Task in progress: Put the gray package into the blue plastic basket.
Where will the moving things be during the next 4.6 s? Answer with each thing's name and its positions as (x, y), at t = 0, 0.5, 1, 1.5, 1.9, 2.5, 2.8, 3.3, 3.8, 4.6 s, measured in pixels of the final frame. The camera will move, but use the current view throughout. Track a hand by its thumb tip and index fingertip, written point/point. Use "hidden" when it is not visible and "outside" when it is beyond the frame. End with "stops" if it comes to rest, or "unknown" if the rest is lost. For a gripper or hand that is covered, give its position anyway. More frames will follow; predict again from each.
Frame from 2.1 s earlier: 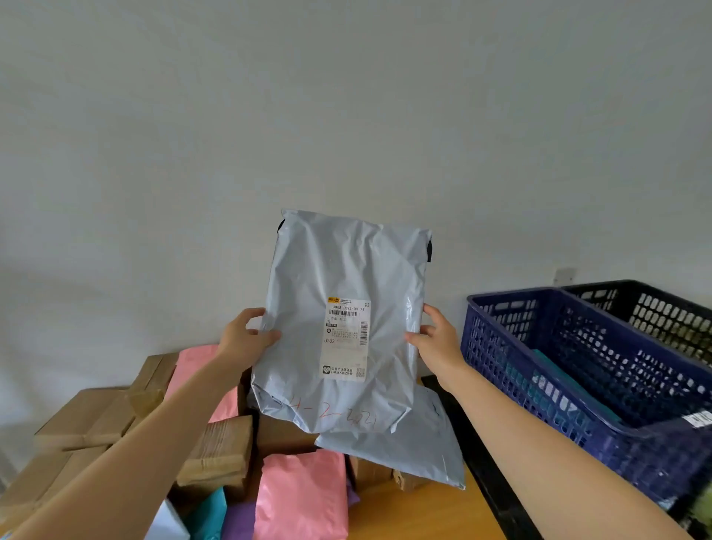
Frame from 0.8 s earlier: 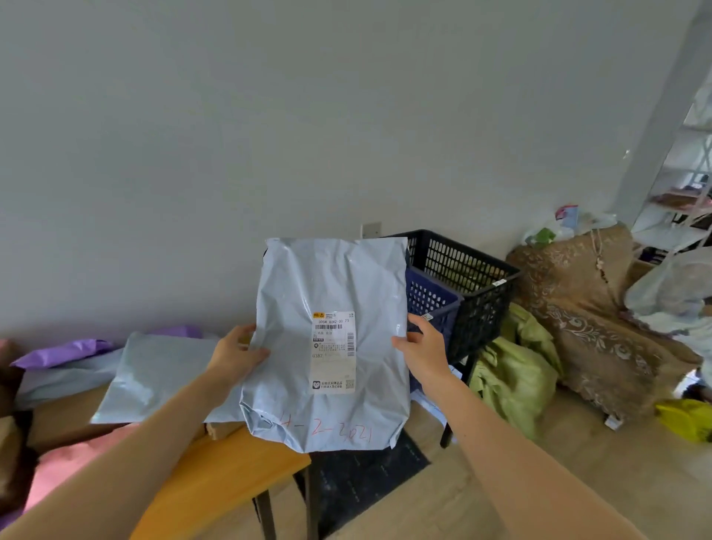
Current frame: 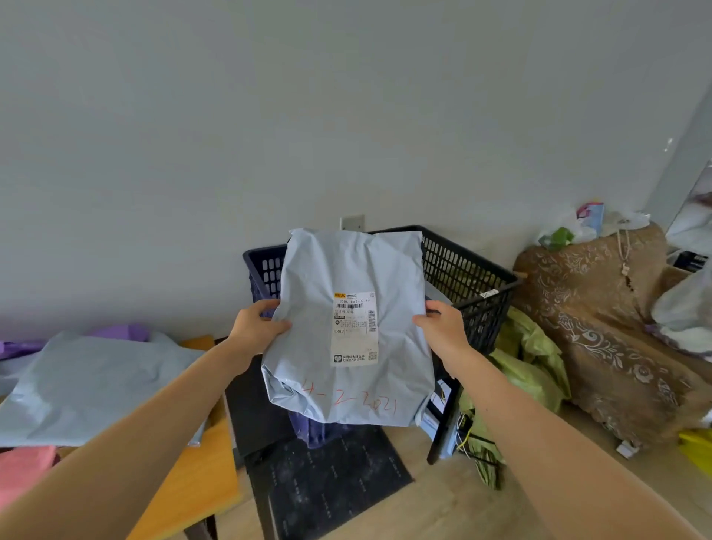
gray mailer with red handwriting: (352, 327) (346, 276) (336, 286) (332, 302) (325, 309) (319, 321) (320, 324) (317, 316) stops
left hand: (291, 321)/(282, 301) (299, 283)/(289, 272) (289, 297)/(286, 293) (295, 315)/(281, 310) (297, 333)/(277, 313) (312, 338)/(299, 327) (316, 346)/(298, 333) (315, 326)/(300, 313) (290, 260)/(279, 244) (128, 349)/(121, 320)
right hand: (418, 320)/(413, 311) (398, 271)/(387, 266) (373, 282)/(362, 284) (360, 301)/(351, 299) (355, 314)/(345, 311) (348, 323)/(343, 311) (330, 334)/(324, 317) (328, 312)/(322, 304) (308, 248)/(304, 241) (190, 311)/(190, 302)

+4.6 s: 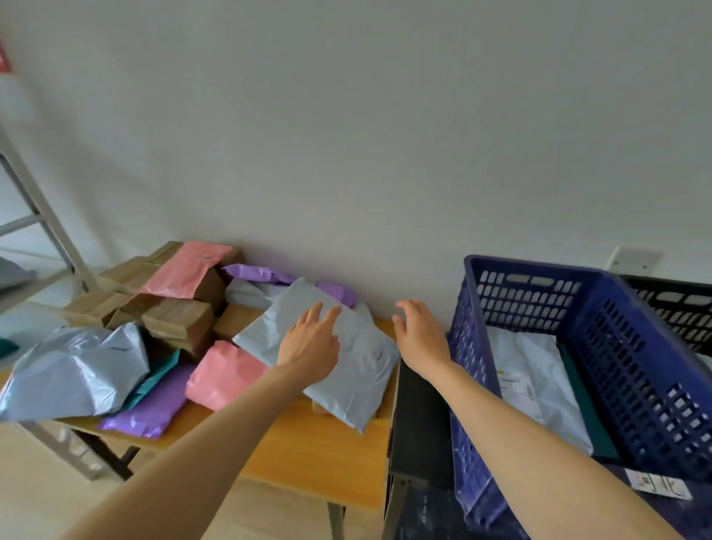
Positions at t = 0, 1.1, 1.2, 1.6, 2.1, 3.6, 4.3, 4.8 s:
gray mailer with white label: (332, 351) (332, 351) (332, 351) (327, 347) (325, 340) (292, 290) (286, 224) (289, 192)
left hand: (335, 330)/(339, 298) (236, 359)/(256, 325) (235, 356)/(258, 323) (248, 339)/(263, 328) (239, 317)/(253, 287) (266, 221)/(270, 226) (222, 157)/(230, 161) (184, 133)/(189, 140)
right hand: (396, 313)/(398, 301) (291, 384)/(304, 346) (291, 384)/(306, 344) (297, 378)/(307, 348) (296, 341)/(303, 341) (275, 233)/(281, 238) (271, 277)/(289, 286) (260, 249)/(276, 236)

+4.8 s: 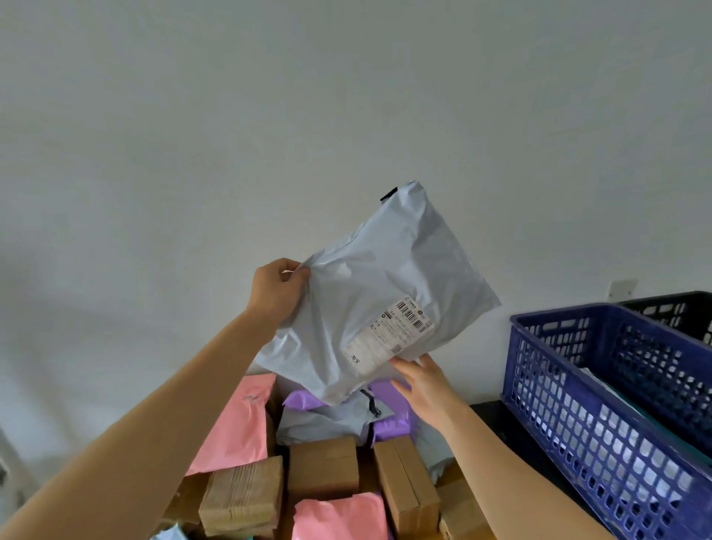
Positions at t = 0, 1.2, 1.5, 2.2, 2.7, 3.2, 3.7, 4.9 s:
gray mailer with white label: (376, 298) (356, 357) (388, 393) (603, 511) outside outside (703, 351) (638, 409)
left hand: (304, 265)/(307, 271) (271, 356)/(288, 330) (326, 353)/(331, 349) (510, 429)/(508, 422) (686, 485)/(672, 472) (682, 387)/(681, 386) (619, 331)/(614, 331) (598, 395)/(577, 394)
right hand: (392, 368)/(392, 349) (411, 347)/(422, 321) (448, 385)/(464, 355) outside outside outside outside (653, 372)/(642, 357)

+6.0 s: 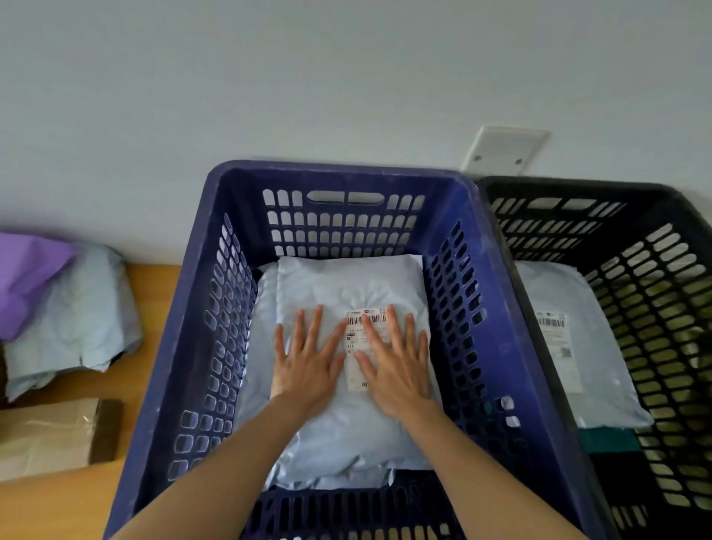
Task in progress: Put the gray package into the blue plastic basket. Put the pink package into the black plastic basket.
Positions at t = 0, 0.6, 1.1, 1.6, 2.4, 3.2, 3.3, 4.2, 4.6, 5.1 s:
gray mailer with white label: (347, 362) (347, 364) (341, 383) stops
left hand: (346, 349)/(341, 312) (345, 347)/(342, 313) (324, 348)/(318, 310) (176, 477)/(165, 394) unknown
right hand: (358, 347)/(368, 310) (358, 347)/(368, 312) (378, 341)/(390, 303) (317, 410)/(320, 350) outside outside outside outside outside outside

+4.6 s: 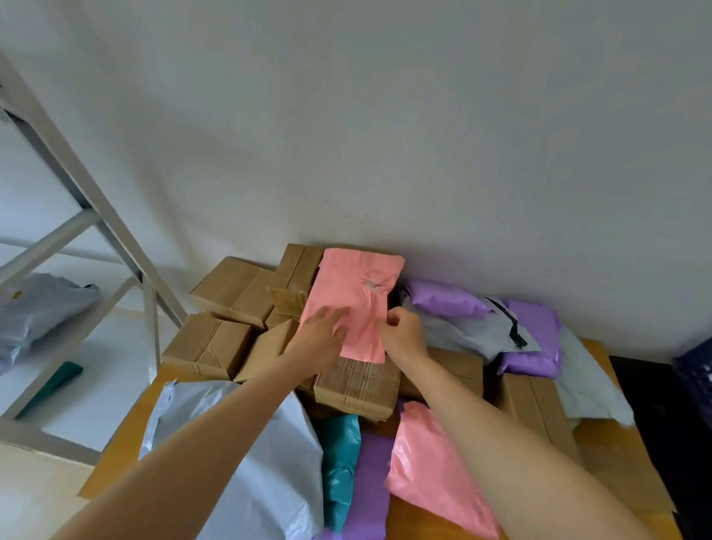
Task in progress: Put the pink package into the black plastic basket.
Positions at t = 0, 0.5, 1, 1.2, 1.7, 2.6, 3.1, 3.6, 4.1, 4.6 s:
flat pink mailer: (353, 303) (336, 282) (334, 283) (347, 284) (337, 281) (493, 356) outside outside outside outside
left hand: (344, 320)/(350, 303) (324, 272)/(339, 281) (318, 286)/(328, 284) (307, 282)/(323, 292) (289, 281)/(300, 291) (463, 334)/(454, 352) outside outside outside outside
right hand: (379, 320)/(376, 325) (330, 275)/(330, 283) (337, 302)/(323, 293) (366, 299)/(376, 276) (365, 306)/(381, 283) (545, 412)/(553, 378) outside unknown

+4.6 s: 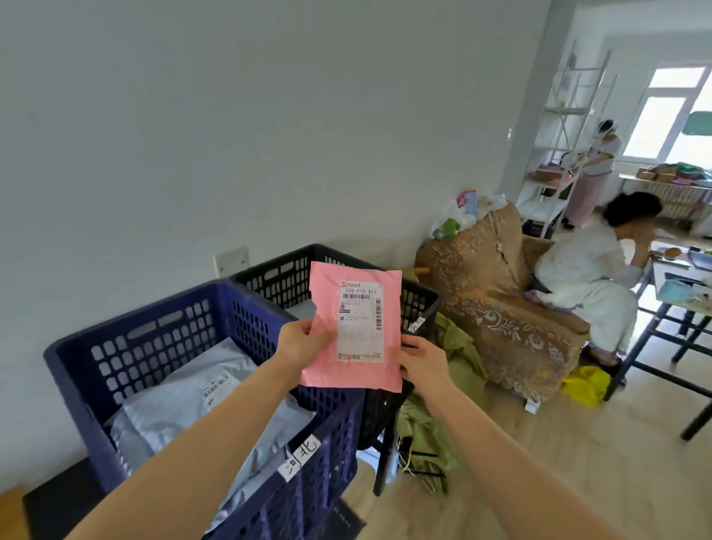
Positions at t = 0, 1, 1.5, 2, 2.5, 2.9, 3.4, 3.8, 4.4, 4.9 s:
flat pink mailer: (354, 326) (363, 263) (328, 259) (335, 276) (350, 311) (368, 332) (385, 361) stops
left hand: (333, 323)/(332, 331) (350, 274)/(352, 274) (329, 274)/(324, 274) (309, 281)/(291, 291) (322, 310)/(311, 309) (339, 341)/(329, 343) (354, 373)/(342, 369) (354, 375)/(344, 369) (361, 390)/(380, 383) (357, 382)/(381, 379)
right hand: (390, 350)/(396, 339) (391, 278)/(395, 271) (353, 278)/(358, 262) (361, 283)/(360, 260) (376, 305)/(362, 289) (375, 323)/(372, 318) (383, 351)/(378, 336) (390, 353)/(377, 335) (403, 357)/(375, 372) (394, 352)/(372, 361)

